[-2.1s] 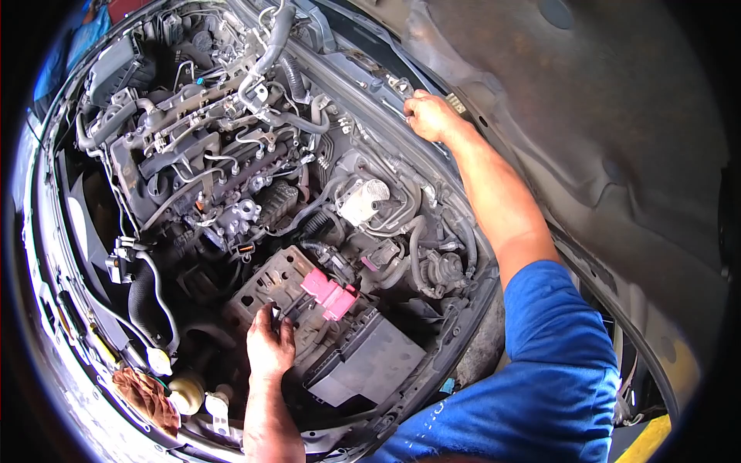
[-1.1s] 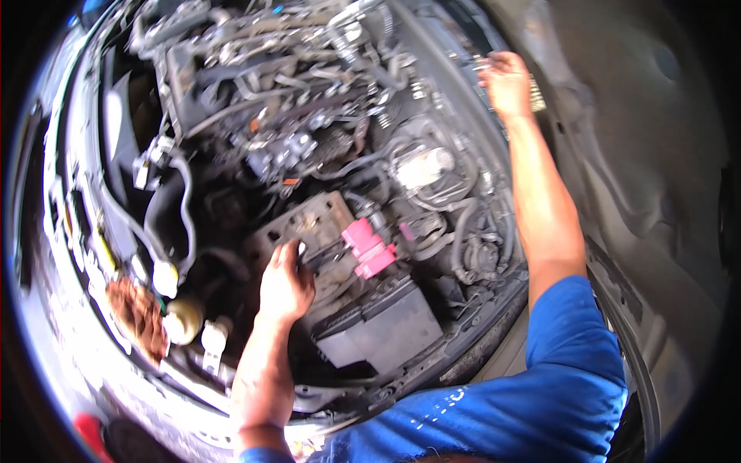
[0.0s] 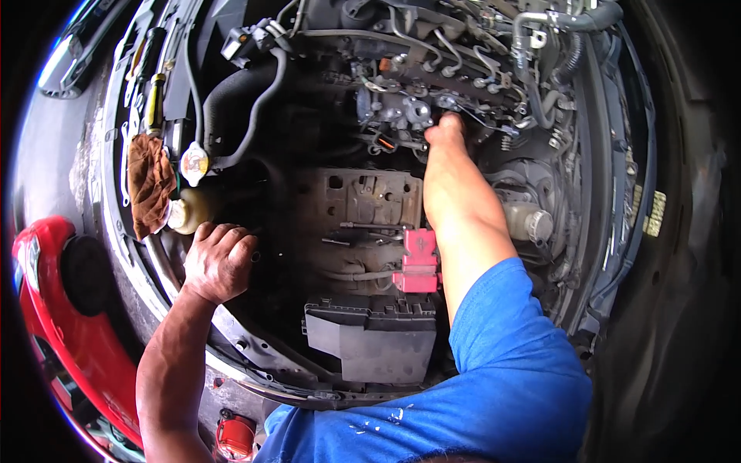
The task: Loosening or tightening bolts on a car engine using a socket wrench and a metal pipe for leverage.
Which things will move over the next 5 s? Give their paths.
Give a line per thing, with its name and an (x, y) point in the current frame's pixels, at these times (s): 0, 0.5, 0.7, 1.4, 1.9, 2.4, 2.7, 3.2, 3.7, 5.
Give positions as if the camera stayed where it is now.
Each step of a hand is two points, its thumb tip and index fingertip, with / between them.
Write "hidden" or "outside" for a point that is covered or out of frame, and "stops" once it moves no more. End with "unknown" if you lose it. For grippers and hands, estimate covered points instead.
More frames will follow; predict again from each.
left hand: (244, 256)/(253, 238) (263, 251)/(264, 236) stops

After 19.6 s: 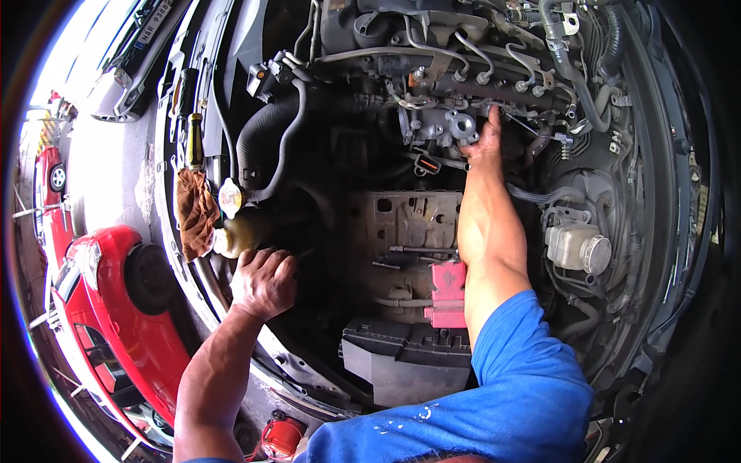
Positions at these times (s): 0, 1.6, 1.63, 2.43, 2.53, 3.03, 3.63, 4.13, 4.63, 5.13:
metal socket: hidden hidden hidden (297, 272) (288, 276) (293, 273) (297, 273) (300, 266) (454, 161) (462, 156)
left hand: (288, 272)/(292, 260) (289, 272)/(293, 259) (289, 272)/(293, 259) (290, 269)/(294, 257) (287, 272)/(290, 260) (288, 270)/(291, 258) (289, 270)/(292, 258) (296, 266)/(295, 251) (469, 172)/(465, 172) (469, 207)/(473, 164)
right hand: (495, 99)/(470, 96) (494, 98)/(468, 93) (493, 99)/(468, 94) (496, 98)/(468, 94) (490, 97)/(463, 96) (492, 96)/(465, 95) (491, 96)/(470, 101) (491, 120)/(492, 127) (485, 197)/(481, 182) (495, 163)/(490, 166)

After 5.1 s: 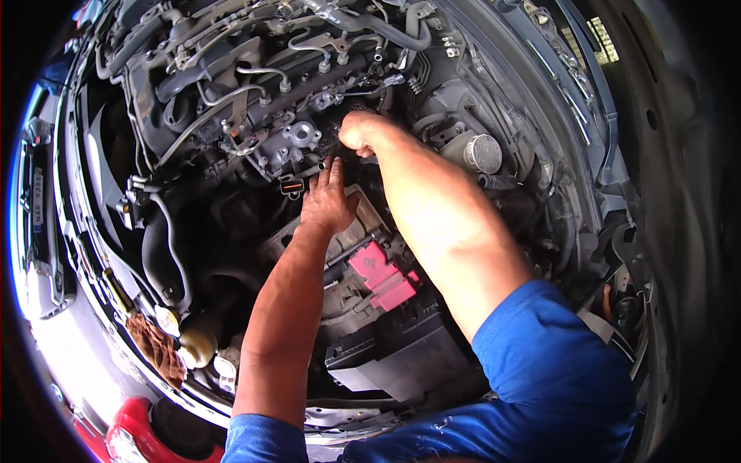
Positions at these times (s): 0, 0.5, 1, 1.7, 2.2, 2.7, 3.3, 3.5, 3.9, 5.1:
metal socket: (316, 159) (325, 151) (323, 144) (327, 143) (321, 145) (322, 149) hidden hidden hidden hidden
left hand: (354, 194)/(333, 156) (348, 187)/(335, 165) (349, 185)/(322, 155) (347, 183)/(319, 156) (344, 182)/(309, 154) (343, 184)/(309, 154) unknown
right hand: (351, 142)/(350, 146) (320, 142)/(318, 146) (317, 133)/(309, 133) (317, 133)/(312, 134) (315, 136)/(310, 129) (316, 136)/(311, 126) (324, 138)/(315, 119) (323, 138)/(315, 123) (319, 136)/(313, 137) (305, 155)/(323, 134)

